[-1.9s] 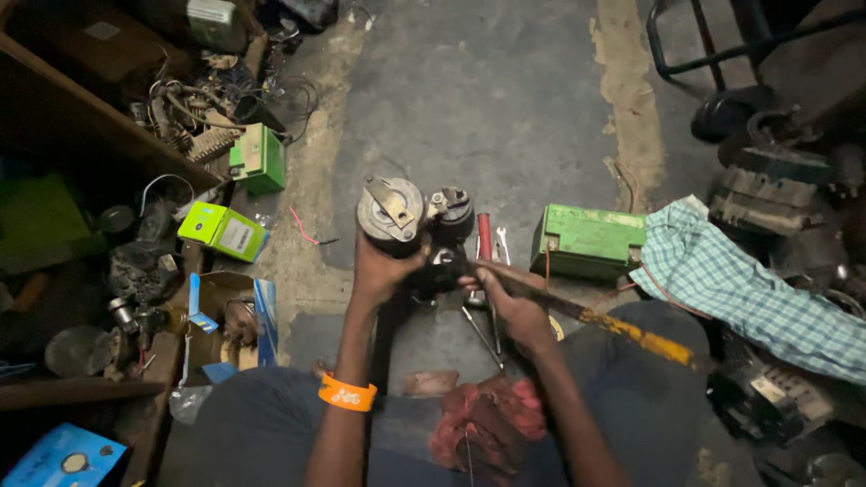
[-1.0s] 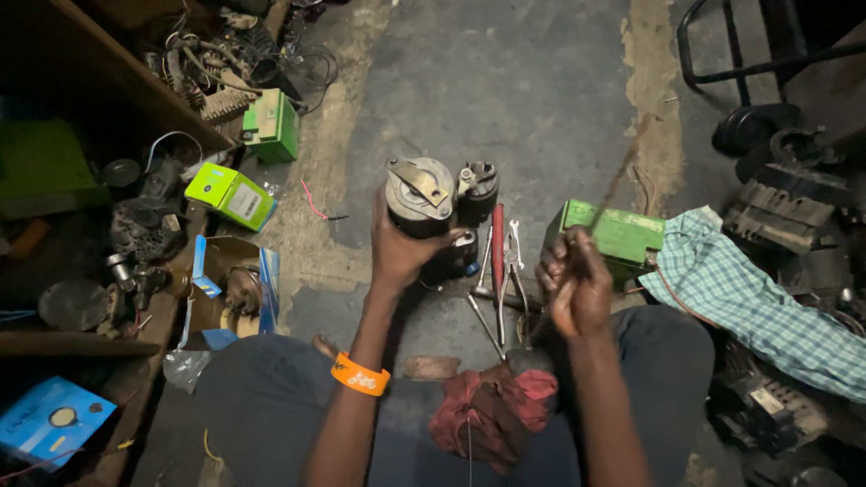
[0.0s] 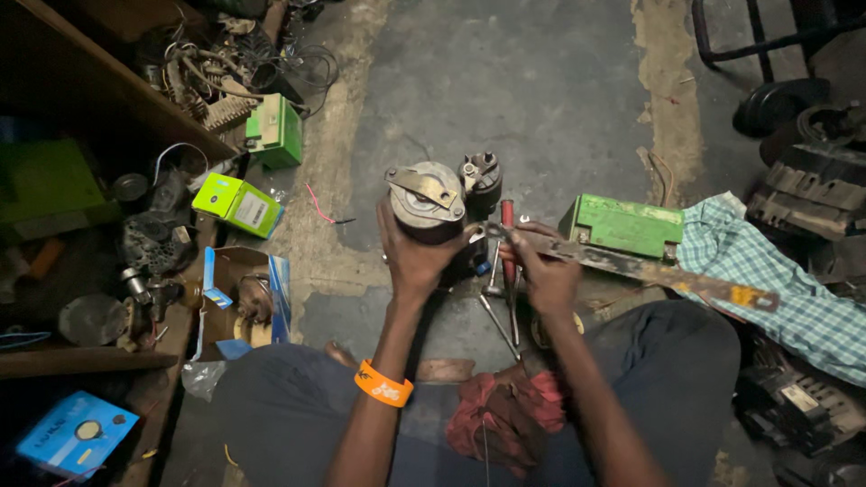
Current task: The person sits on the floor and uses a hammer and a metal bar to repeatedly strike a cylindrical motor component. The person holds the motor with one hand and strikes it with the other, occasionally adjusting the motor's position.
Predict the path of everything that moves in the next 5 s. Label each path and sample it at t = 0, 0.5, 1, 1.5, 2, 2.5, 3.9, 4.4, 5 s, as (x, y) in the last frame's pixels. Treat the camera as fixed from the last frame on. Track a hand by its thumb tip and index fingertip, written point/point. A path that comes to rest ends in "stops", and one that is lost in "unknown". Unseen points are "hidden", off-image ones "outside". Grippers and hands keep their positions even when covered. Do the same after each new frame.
flat metal bar with yellow paint: (629, 268) (621, 293) (577, 322) (548, 337) (541, 358) (558, 354) (481, 287) (545, 320) (553, 351)
left hand: (475, 228)/(407, 190) (474, 228)/(398, 187) (473, 228)/(401, 188) (469, 227)/(402, 190) (471, 225)/(400, 187) (470, 224)/(403, 187) outside/(779, 481) outside outside
right hand: (516, 236)/(517, 225) (491, 250)/(495, 243) (501, 244)/(500, 249) (492, 249)/(494, 255) (494, 245)/(492, 253) (490, 251)/(486, 255) (493, 327)/(481, 330) (461, 324)/(453, 332) (453, 327)/(453, 330)

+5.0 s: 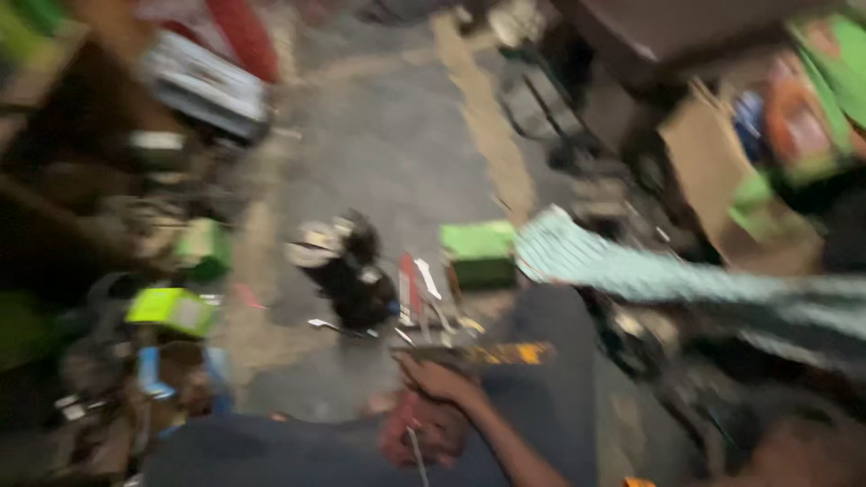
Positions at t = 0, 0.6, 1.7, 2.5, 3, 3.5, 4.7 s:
cylindrical starter motor: (342, 271) (342, 271) (342, 271) (352, 242) stops
flat metal bar with yellow paint: (474, 354) (429, 354) (529, 373) (473, 320) (447, 342) (434, 342) (449, 342)
left hand: (762, 429)/(769, 396) outside/(770, 482) (434, 309)/(419, 271) (375, 245)/(318, 214) stops
right hand: (386, 351)/(389, 358) (379, 345)/(387, 355) (421, 321)/(424, 328) (400, 272)/(397, 266) (393, 269)/(387, 268) (394, 271)/(395, 273) (395, 273)/(398, 281)

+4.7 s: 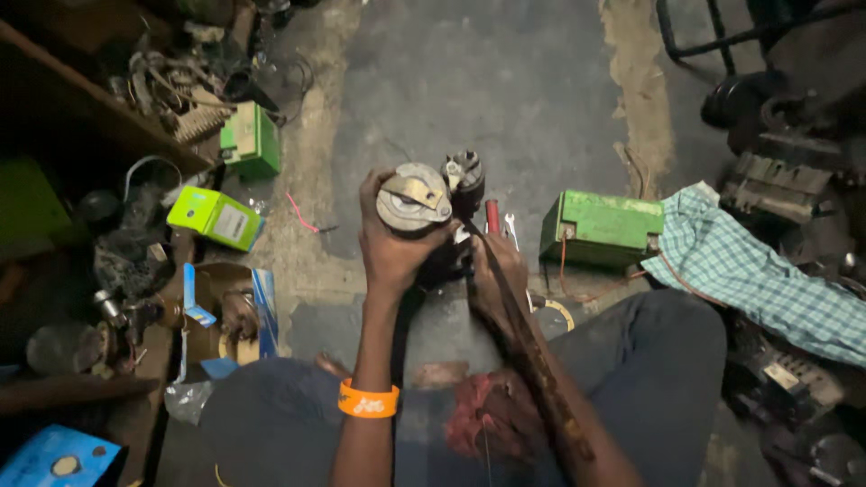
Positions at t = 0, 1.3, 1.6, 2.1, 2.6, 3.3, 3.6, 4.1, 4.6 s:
cylindrical starter motor: (429, 216) (434, 222) (433, 215) (432, 217) (425, 210) (421, 207) (409, 204) (420, 242) (416, 213)
flat metal bar with yellow paint: (528, 345) (541, 325) (524, 345) (588, 333) (583, 308) (629, 346) (607, 357) (565, 310) (614, 203)
left hand: (458, 225)/(390, 169) (458, 232)/(397, 177) (459, 233)/(396, 176) (444, 244)/(357, 186) (446, 249)/(380, 164) (435, 250)/(384, 179) (424, 238)/(373, 176) (357, 210)/(398, 207) (438, 229)/(365, 176)
right hand: (472, 247)/(471, 255) (480, 252)/(473, 250) (478, 257)/(475, 260) (504, 247)/(490, 252) (498, 256)/(490, 260) (549, 329)/(550, 329) (532, 350)/(527, 325) (502, 278)/(493, 275) (503, 253)/(486, 247)

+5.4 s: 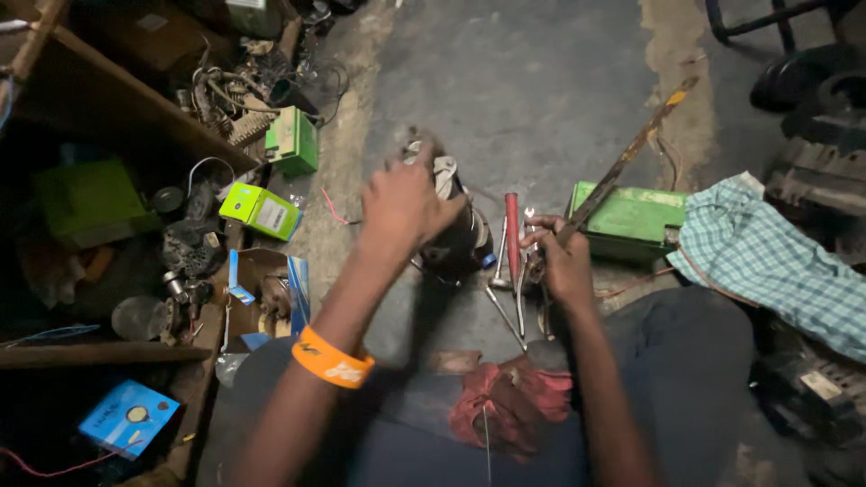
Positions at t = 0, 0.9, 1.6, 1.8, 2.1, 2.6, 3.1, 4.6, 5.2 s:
cylindrical starter motor: (444, 216) (452, 205) (422, 199) (434, 195) (441, 192) (440, 188) (442, 195) (436, 187) (440, 195)
flat metal bar with yellow paint: (612, 176) (542, 187) (531, 205) (521, 224) (521, 219) (526, 218) (521, 225) (497, 211) (492, 221)
left hand: (469, 203)/(427, 138) (454, 217)/(458, 129) (414, 224)/(389, 158) (429, 214)/(402, 170) (434, 216)/(411, 171) stops
right hand: (543, 234)/(531, 226) (545, 224)/(529, 235) (539, 226)/(535, 227) (524, 225)/(527, 229) (523, 222)/(528, 198) (526, 231)/(527, 192) (517, 226)/(517, 189) (503, 225)/(506, 193) (493, 232)/(490, 189)

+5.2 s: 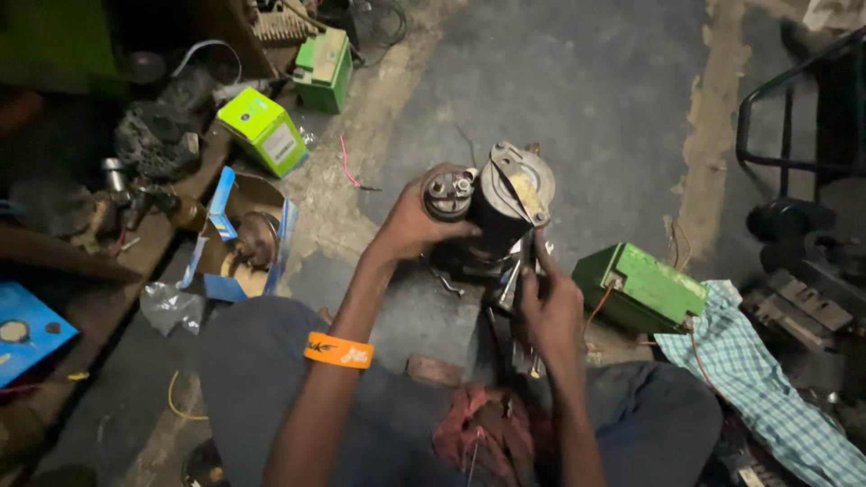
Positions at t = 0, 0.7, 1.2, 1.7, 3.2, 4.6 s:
flat metal bar with yellow paint: (528, 257) (527, 260) (529, 254) (528, 252) (519, 249) (500, 275)
right hand: (526, 268)/(537, 226) (528, 263)/(537, 226) (530, 267)/(541, 226) (530, 264)/(539, 228) (521, 272)/(537, 235) (502, 271)/(527, 247)

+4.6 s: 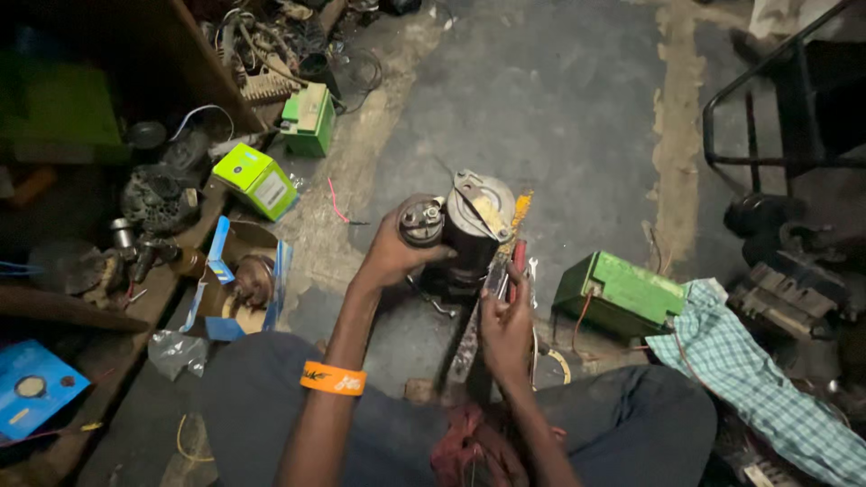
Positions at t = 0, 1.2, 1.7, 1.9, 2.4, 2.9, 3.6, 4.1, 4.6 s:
flat metal bar with yellow paint: (490, 291) (504, 279) (509, 270) (512, 268) (508, 279) (508, 286) (516, 280) (540, 293) (514, 285)
right hand: (490, 287)/(513, 262) (505, 297)/(520, 260) (510, 282)/(521, 244) (509, 284)/(520, 247) (504, 284)/(517, 249) (503, 288)/(513, 252) (511, 285)/(516, 254) (543, 306)/(546, 265) (518, 302)/(523, 260)

